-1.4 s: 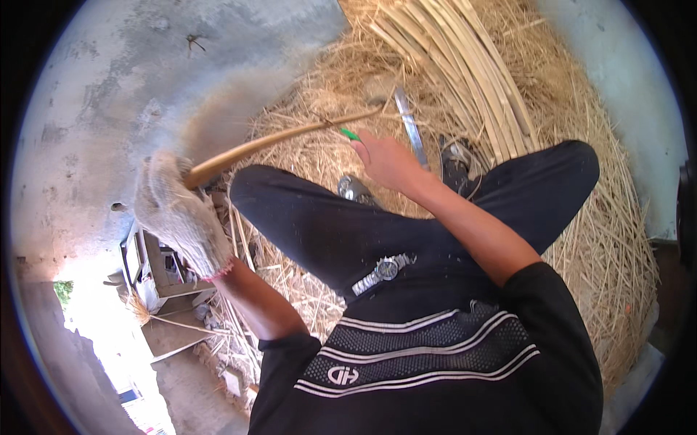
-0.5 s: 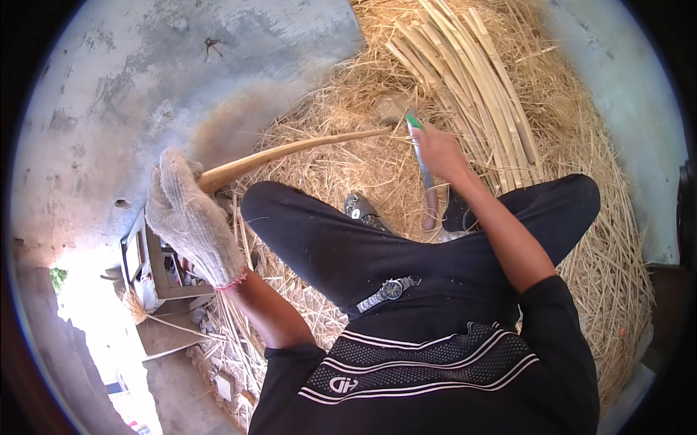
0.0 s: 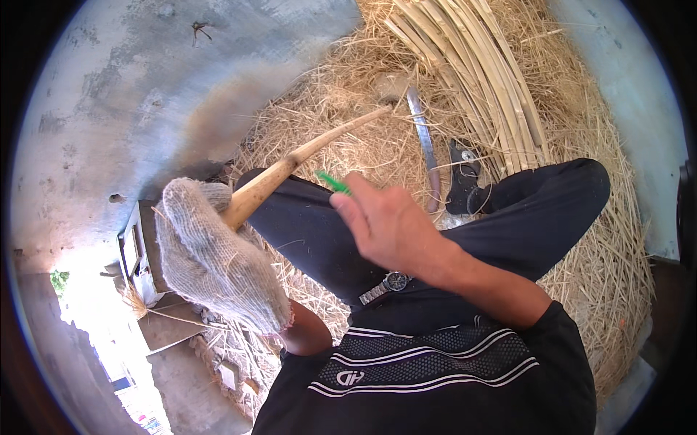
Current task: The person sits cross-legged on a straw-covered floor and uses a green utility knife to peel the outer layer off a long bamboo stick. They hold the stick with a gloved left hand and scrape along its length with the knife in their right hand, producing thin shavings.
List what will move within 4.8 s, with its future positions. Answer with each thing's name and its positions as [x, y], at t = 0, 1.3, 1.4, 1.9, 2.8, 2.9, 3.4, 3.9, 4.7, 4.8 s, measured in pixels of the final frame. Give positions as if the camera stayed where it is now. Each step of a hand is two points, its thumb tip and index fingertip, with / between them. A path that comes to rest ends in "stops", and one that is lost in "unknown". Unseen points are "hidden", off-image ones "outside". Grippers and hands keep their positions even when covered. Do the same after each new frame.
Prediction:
long bamboo stick: [305, 151] [319, 155] [315, 156] [315, 170] [324, 172] [314, 172] [330, 173] [326, 165] [301, 151] [297, 151]
green-handled knife: [327, 178] [354, 151] [351, 158] [302, 216] [344, 186] [334, 183] [351, 182] [387, 151] [377, 144] [375, 143]
left hand: [194, 195]/[205, 192] [197, 201]/[212, 205] [196, 205]/[208, 207] [210, 242]/[200, 223] [234, 238]/[218, 230] [220, 226]/[231, 226] [243, 228]/[236, 222] [218, 226]/[228, 223] [180, 191]/[200, 195] [174, 194]/[196, 194]
right hand: [346, 197]/[359, 196] [364, 165]/[378, 168] [352, 179]/[366, 178] [327, 227]/[348, 217] [346, 202]/[365, 199] [338, 203]/[359, 199] [364, 194]/[378, 190] [383, 171]/[399, 173] [378, 155]/[389, 152] [376, 154]/[386, 152]

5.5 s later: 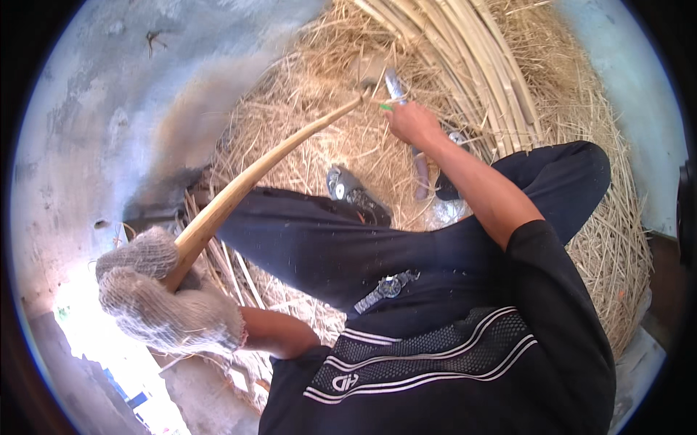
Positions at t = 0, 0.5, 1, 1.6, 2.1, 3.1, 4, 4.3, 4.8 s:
long bamboo stick: [259, 169] [273, 154] [194, 95] [212, 42] [208, 79] [232, 109] [255, 139] [271, 149] [279, 266]
green-handled knife: [384, 107] [374, 98] [373, 69] [349, 51] [279, 114] [290, 134] [281, 176] [293, 206] [333, 256]
left hand: [120, 283]/[148, 255] [90, 295]/[136, 276] unknown
right hand: [386, 116]/[397, 117] [373, 106]/[383, 106] [373, 78]/[379, 84] [348, 60]/[352, 75] [298, 128]/[318, 128] [301, 175]/[326, 166] [290, 216]/[322, 203] [297, 247]/[331, 238] [332, 311]/[364, 276]

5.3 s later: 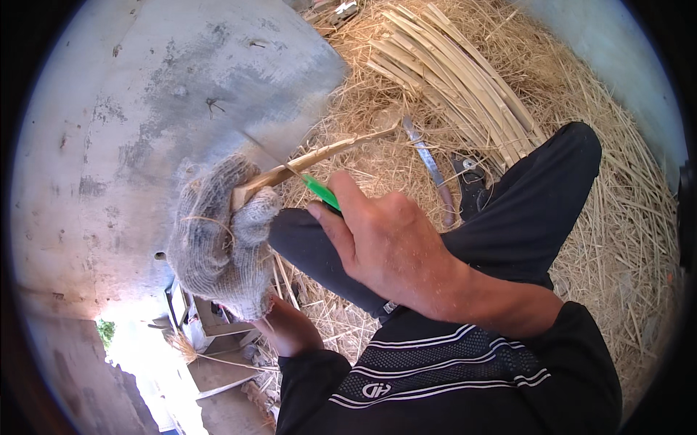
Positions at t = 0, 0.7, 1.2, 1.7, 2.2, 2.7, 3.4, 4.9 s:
long bamboo stick: [314, 158] [300, 155] [274, 156] [285, 153] [292, 163] [279, 145] [296, 149] [306, 173]
green-handled knife: [314, 186] [337, 193] [334, 159] [346, 158] [365, 165] [362, 183] [354, 159] [298, 189]
left hand: [277, 186]/[233, 165] [271, 182]/[243, 173] [222, 183]/[208, 178] [217, 190]/[212, 180] [253, 193]/[235, 179] [205, 174]/[194, 164] [214, 188]/[218, 182] [258, 205]/[241, 192]
right hand: [329, 206]/[348, 198] [342, 208]/[356, 201] [333, 179]/[349, 174] [347, 174]/[363, 172] [361, 182]/[376, 181] [369, 192]/[376, 184] [336, 191]/[347, 182] [326, 207]/[340, 198]

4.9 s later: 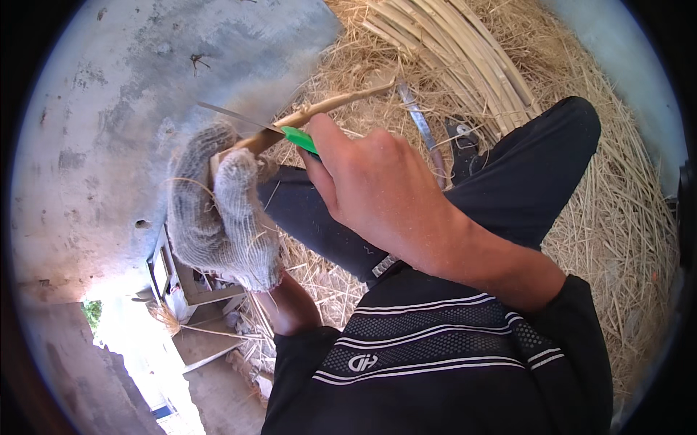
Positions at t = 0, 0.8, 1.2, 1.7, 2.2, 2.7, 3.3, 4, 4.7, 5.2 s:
long bamboo stick: [305, 113] [354, 97] [337, 102] [334, 76] [331, 70] [347, 75] [351, 96] [323, 89] [323, 60] [322, 52]
green-handled knife: [292, 135] [361, 114] [327, 151] [324, 148] [367, 109] [374, 99] [362, 142] [356, 97] [343, 95] [339, 106]
left hand: [247, 148]/[227, 134] [333, 124]/[319, 115] [297, 162]/[261, 145] [271, 155]/[245, 127] [225, 136]/[214, 133] [316, 95]/[304, 84] [345, 156]/[308, 141] [275, 136]/[239, 124] [267, 79]/[247, 71] [243, 80]/[233, 72]
right hand: [322, 156]/[338, 147] [367, 139]/[382, 133] [341, 167]/[354, 154] [335, 173]/[351, 155] [365, 134]/[380, 130] [380, 112]/[394, 111] [364, 159]/[362, 144] [357, 117]/[370, 110] [343, 108]/[361, 105] [341, 110]/[355, 111]

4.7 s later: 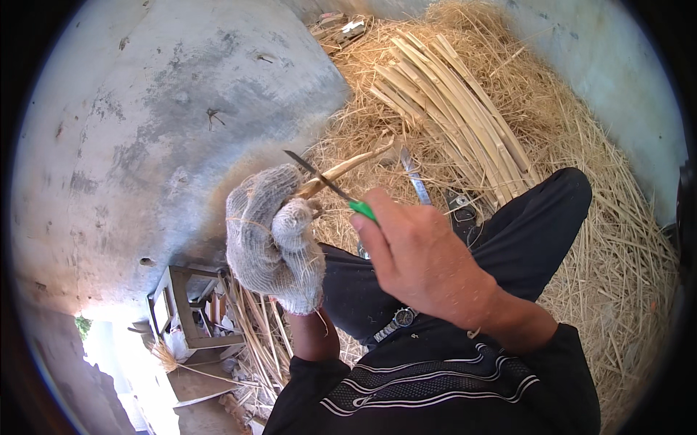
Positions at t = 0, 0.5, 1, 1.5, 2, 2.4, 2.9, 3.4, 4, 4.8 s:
long bamboo stick: [340, 169] [339, 163] [343, 167] [338, 170] [337, 175] [347, 161] [343, 175] [409, 220] [388, 217] [303, 223]
green-handled knife: [357, 207] [351, 204] [358, 189] [349, 177] [348, 176] [391, 160] [344, 214] [424, 198] [416, 239] [357, 258]
left hand: [294, 196]/[274, 180] [273, 196]/[260, 177] [273, 189]/[273, 181] [256, 189]/[251, 176] [264, 201]/[262, 188] [281, 205]/[277, 181] [305, 206]/[297, 199] [353, 263]/[334, 245] [400, 286]/[387, 277] [220, 306]/[192, 277]
right hand: [358, 220]/[372, 214] [353, 208]/[365, 208] [351, 193]/[364, 196] [364, 187]/[370, 185] [366, 192]/[366, 191] [395, 175]/[402, 174] [353, 225]/[364, 219] [414, 205]/[421, 216] [417, 242]/[417, 249] [349, 276]/[355, 263]

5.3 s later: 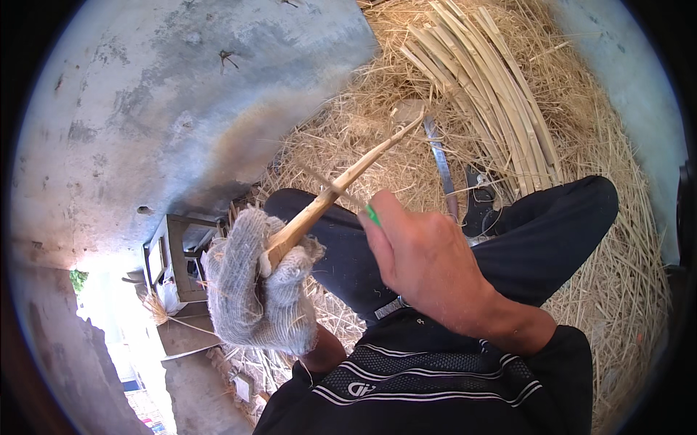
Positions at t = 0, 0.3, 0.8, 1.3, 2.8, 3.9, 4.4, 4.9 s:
long bamboo stick: [341, 184] [355, 190] [390, 181] [385, 178] [414, 163] [390, 160] [369, 162] [366, 168]
green-handled knife: [370, 212] [377, 218] [447, 187] [409, 189] [393, 220] [377, 215] [422, 193] [412, 190]
left hand: [302, 247]/[243, 221] [302, 256]/[254, 228] [334, 254]/[291, 225] [339, 248]/[286, 220] [377, 235]/[365, 239] [295, 233]/[319, 232] [286, 206]/[306, 216] [315, 221]/[291, 212]
right hand: [366, 230]/[385, 229] [373, 227]/[391, 223] [439, 194]/[451, 196] [397, 199]/[410, 196] [393, 221]/[409, 226] [378, 204]/[394, 213] [420, 202]/[411, 209] [411, 213]/[410, 198]

